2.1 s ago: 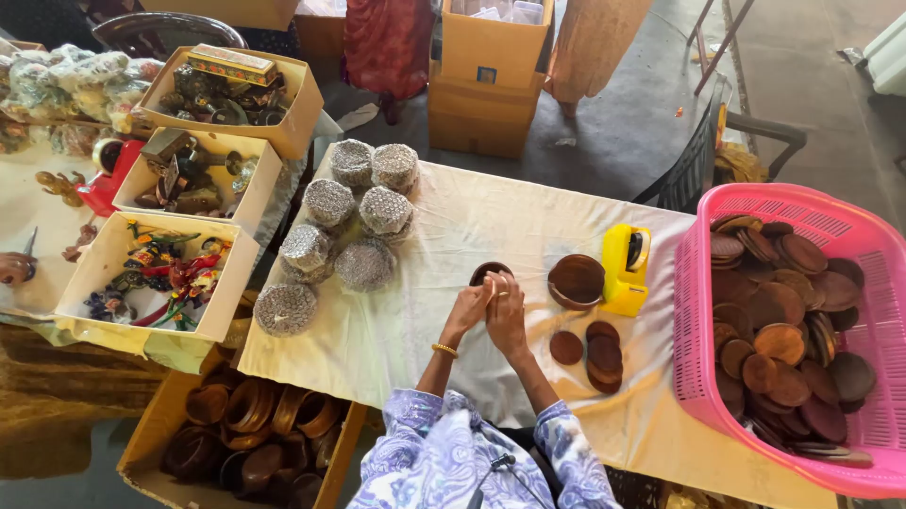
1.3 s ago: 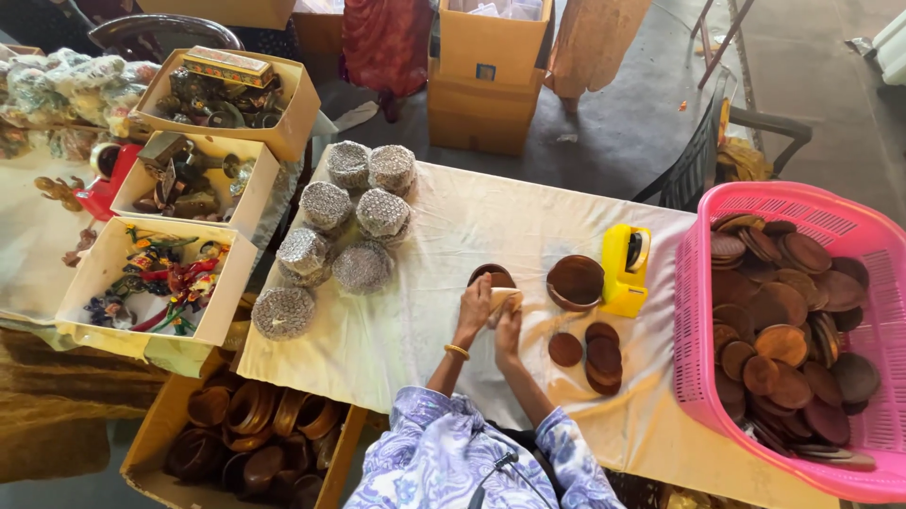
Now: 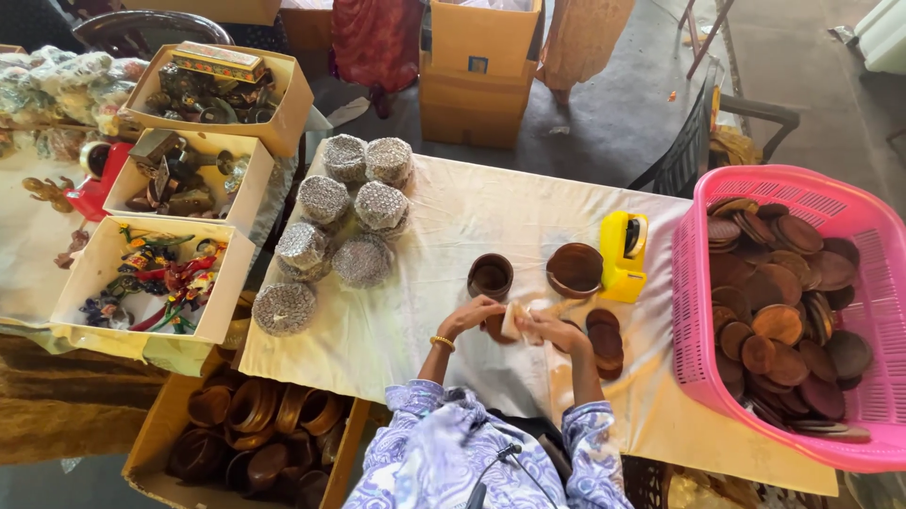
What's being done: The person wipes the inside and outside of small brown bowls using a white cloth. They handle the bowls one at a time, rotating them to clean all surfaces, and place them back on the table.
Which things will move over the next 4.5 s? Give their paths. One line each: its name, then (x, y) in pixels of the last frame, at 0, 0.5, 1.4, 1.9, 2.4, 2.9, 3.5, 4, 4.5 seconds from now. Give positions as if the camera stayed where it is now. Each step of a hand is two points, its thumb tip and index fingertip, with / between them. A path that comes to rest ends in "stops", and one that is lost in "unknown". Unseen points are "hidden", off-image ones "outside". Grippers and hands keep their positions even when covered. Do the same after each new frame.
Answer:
white cloth: (521, 320) (514, 292) (498, 306) (489, 309) (509, 330) (509, 328) (576, 310) (558, 329) (556, 334)
round brown wooden coaster: (498, 327) (503, 308) (487, 321) (478, 267) (497, 273) stops
round brown wooden coaster: (565, 334) (565, 334) (565, 334) (565, 334) (565, 334) (565, 334) (565, 334) (565, 347) (556, 352)
left hand: (505, 305)/(506, 317) (502, 276)/(501, 304) (492, 282)/(482, 309) (474, 260)/(473, 268) (496, 271)/(505, 262) (496, 281)/(494, 278) stops
right hand: (517, 320)/(517, 329) (523, 288)/(516, 291) (500, 301)/(496, 312) (492, 303)/(491, 314) (504, 326)/(505, 343) (506, 321)/(504, 339) (571, 311)/(580, 305) (555, 337)/(576, 315) (546, 353)/(576, 325)

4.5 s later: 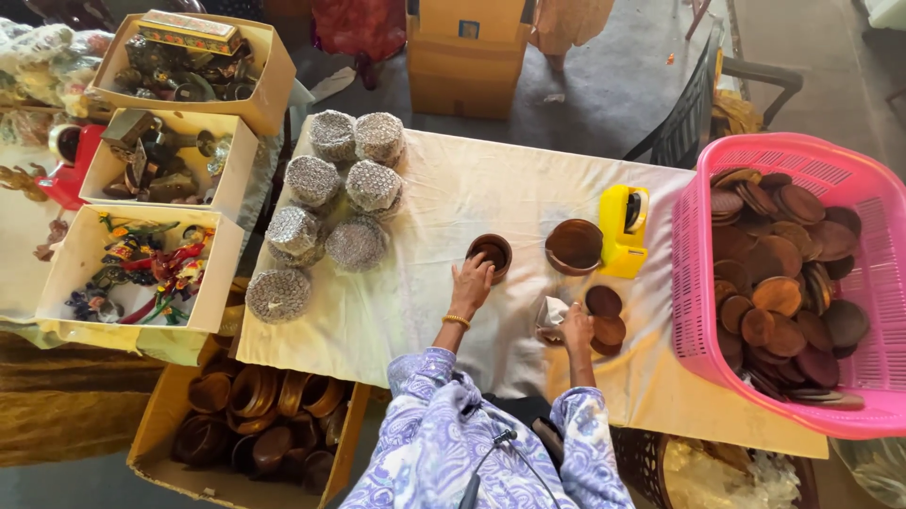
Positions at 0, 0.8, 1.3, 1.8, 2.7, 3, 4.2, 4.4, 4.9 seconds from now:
white cloth: (552, 312) (497, 265) (482, 274) (486, 261) (494, 270) (499, 275) (506, 272) (499, 273) (491, 272)
round brown wooden coaster: (552, 331) (489, 278) (482, 283) hidden hidden hidden (498, 291) stops
left hand: (493, 267)/(492, 262) (479, 248)/(500, 255) (460, 251)/(492, 253) (468, 252)/(496, 249) (467, 248)/(504, 252) (484, 254)/(504, 280) (492, 254)/(504, 286) (483, 254)/(499, 250) (460, 251)/(502, 261)
right hand: (543, 331)/(572, 304) (488, 284)/(498, 259) (487, 281)/(483, 261) (492, 277)/(495, 249) (510, 269)/(508, 256) (500, 268)/(501, 258) (504, 272)/(506, 246) (497, 276)/(501, 250) (499, 268)/(496, 247)

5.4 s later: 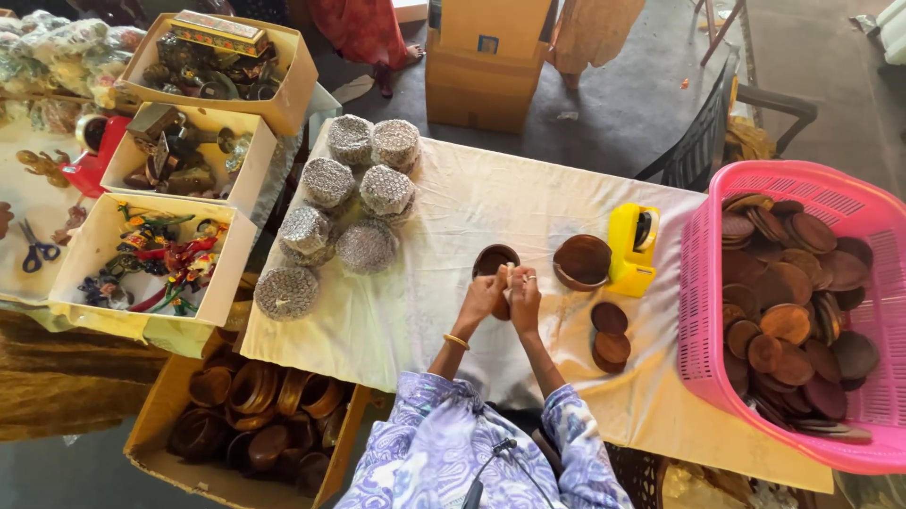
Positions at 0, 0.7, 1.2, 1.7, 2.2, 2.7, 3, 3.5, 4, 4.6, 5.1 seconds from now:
white cloth: (511, 276) (504, 291) (509, 279) (508, 295) (519, 282) (511, 275) (508, 290) (502, 292) (509, 288) (502, 286) (503, 279)
left hand: (505, 266)/(498, 293) (500, 290)/(509, 291) (494, 267)/(505, 277) (503, 295)/(502, 306) (506, 285)/(509, 288) (496, 268)/(503, 264) (504, 292)/(516, 294) (497, 286)/(509, 290) (501, 289)/(504, 293) (492, 278)/(502, 286) (499, 286)/(500, 300)
right hand: (513, 271)/(510, 272) (510, 274)/(495, 277) (504, 284)/(517, 264) (511, 282)/(495, 287) (530, 279)/(530, 263) (506, 282)/(518, 261) (523, 274)/(496, 283) (510, 281)/(493, 283) (536, 277)/(514, 276) (518, 275)/(495, 271) (509, 281)/(506, 267)

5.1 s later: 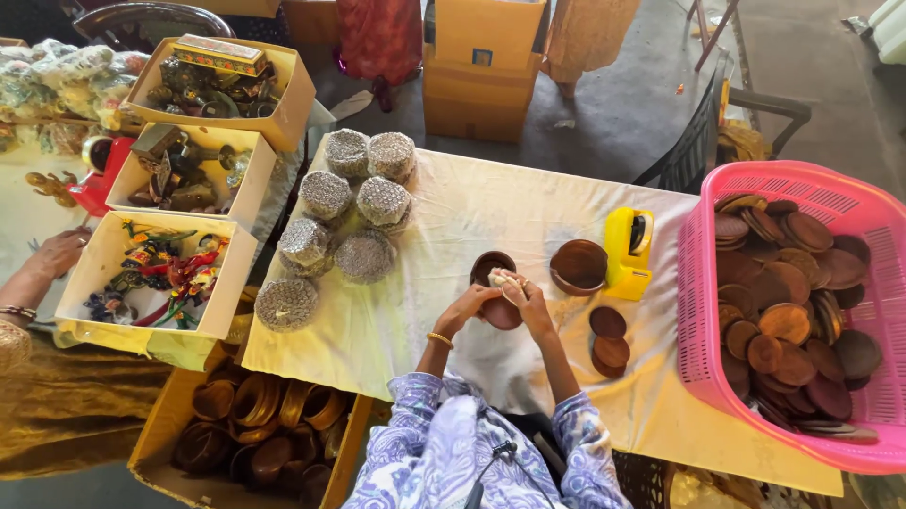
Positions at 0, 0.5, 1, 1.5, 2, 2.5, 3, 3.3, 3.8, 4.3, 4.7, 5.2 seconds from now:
white cloth: (503, 280) (504, 283) (489, 281) (489, 279) (502, 271) (497, 279) (519, 278) (507, 283) (494, 276) (495, 282) (492, 264) (491, 265)
round brown wooden coaster: (501, 311) (499, 307) (492, 299) (485, 291) (490, 285) (489, 291) (499, 291) (496, 299) (490, 305) (479, 284) (483, 287) (498, 301)
left hand: (499, 288)/(501, 302) (498, 286)/(504, 297) (478, 276)/(488, 267) (486, 268)/(500, 256) (471, 260)/(508, 256) (475, 267)/(505, 271) (506, 302)/(507, 281) (503, 311)/(505, 291) (498, 314)/(499, 299) (472, 274)/(481, 273) (470, 274)/(488, 275) (498, 278)/(505, 285)
right hand: (508, 281)/(505, 268) (516, 279)/(512, 268) (488, 293)/(493, 267) (487, 295)/(484, 284) (506, 285)/(503, 271) (496, 288)/(491, 279) (529, 284)/(534, 266) (521, 288)/(515, 267) (502, 287)/(507, 265) (496, 283)/(496, 275) (503, 279)/(507, 259) (503, 270)/(499, 257)

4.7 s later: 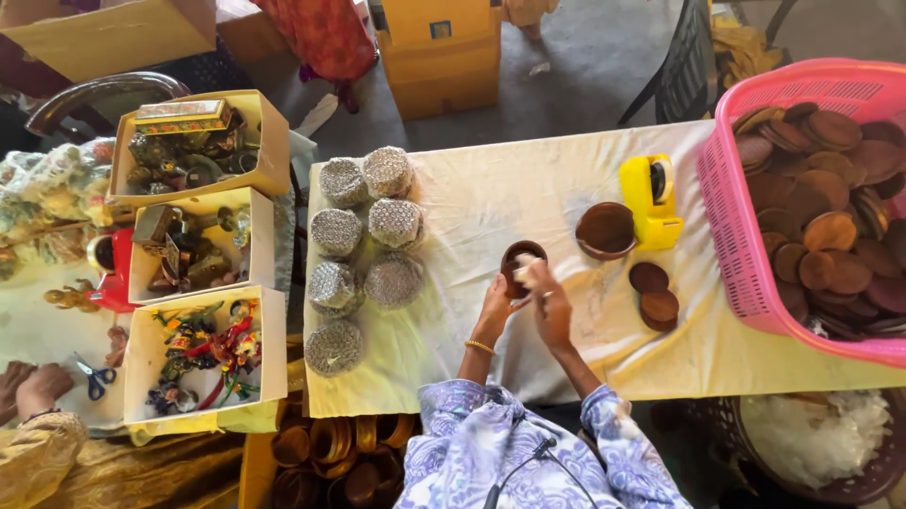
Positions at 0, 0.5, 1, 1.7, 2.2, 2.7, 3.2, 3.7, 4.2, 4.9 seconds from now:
white cloth: (527, 267) (524, 266) (546, 278) (556, 267) (545, 266) (546, 263) (550, 264) (541, 262) (554, 274) (540, 262)
round brown wooden coaster: (515, 281) (534, 291) (529, 266) (537, 275) (539, 282) (539, 280) (527, 268) (536, 278) stops
left hand: (500, 272)/(517, 267) (528, 270)/(536, 273) (513, 260)/(523, 256) (540, 279)/(540, 270) (540, 281)/(536, 272) (541, 279)/(539, 274) (530, 270)/(530, 264) (534, 277)/(532, 269) (537, 272)/(536, 269) (536, 274)/(534, 262)
right hand: (542, 280)/(541, 259) (538, 268)/(530, 256) (556, 286)/(549, 266) (565, 268)/(576, 251) (557, 271)/(550, 254) (556, 269)/(554, 254) (551, 264)/(554, 249) (561, 273)/(550, 250) (548, 271)/(549, 261) (549, 270)/(549, 250)

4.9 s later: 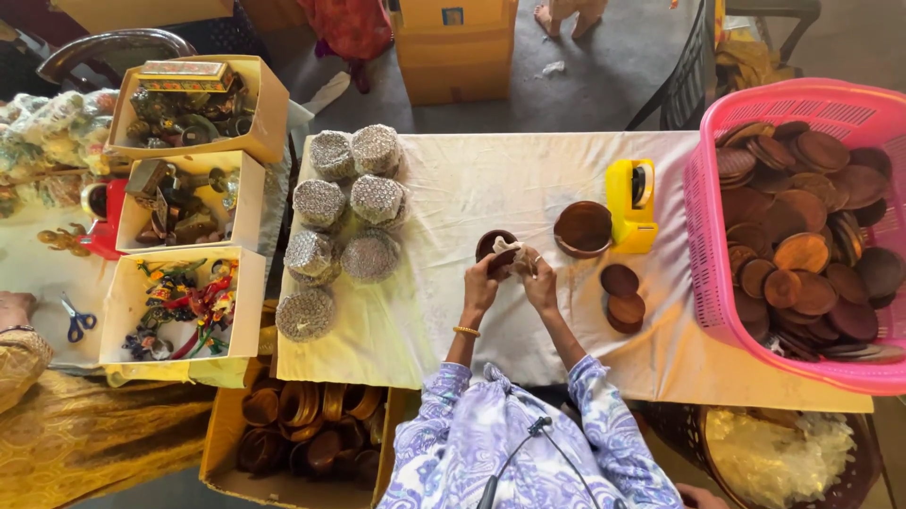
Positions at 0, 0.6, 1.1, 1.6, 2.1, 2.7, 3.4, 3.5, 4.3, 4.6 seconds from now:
white cloth: (510, 254) (514, 255) (530, 264) (512, 254) (526, 251) (517, 256) (513, 248) (505, 245) (504, 266) (503, 270)
left hand: (504, 266)/(503, 253) (498, 270)/(505, 259) (507, 262)/(505, 254) (490, 253)/(503, 259) (506, 260)/(517, 263) (498, 255)/(507, 269) (487, 250)/(510, 251) (484, 249)/(508, 253) (490, 253)/(507, 272) (487, 252)/(502, 261)
right hand: (518, 263)/(519, 243) (526, 268)/(520, 241) (524, 262)/(527, 245) (525, 263)/(530, 251) (525, 260)/(522, 243) (514, 269)/(509, 251) (513, 270)/(504, 243) (508, 273)/(504, 244) (506, 283)/(508, 247) (509, 278)/(499, 261)

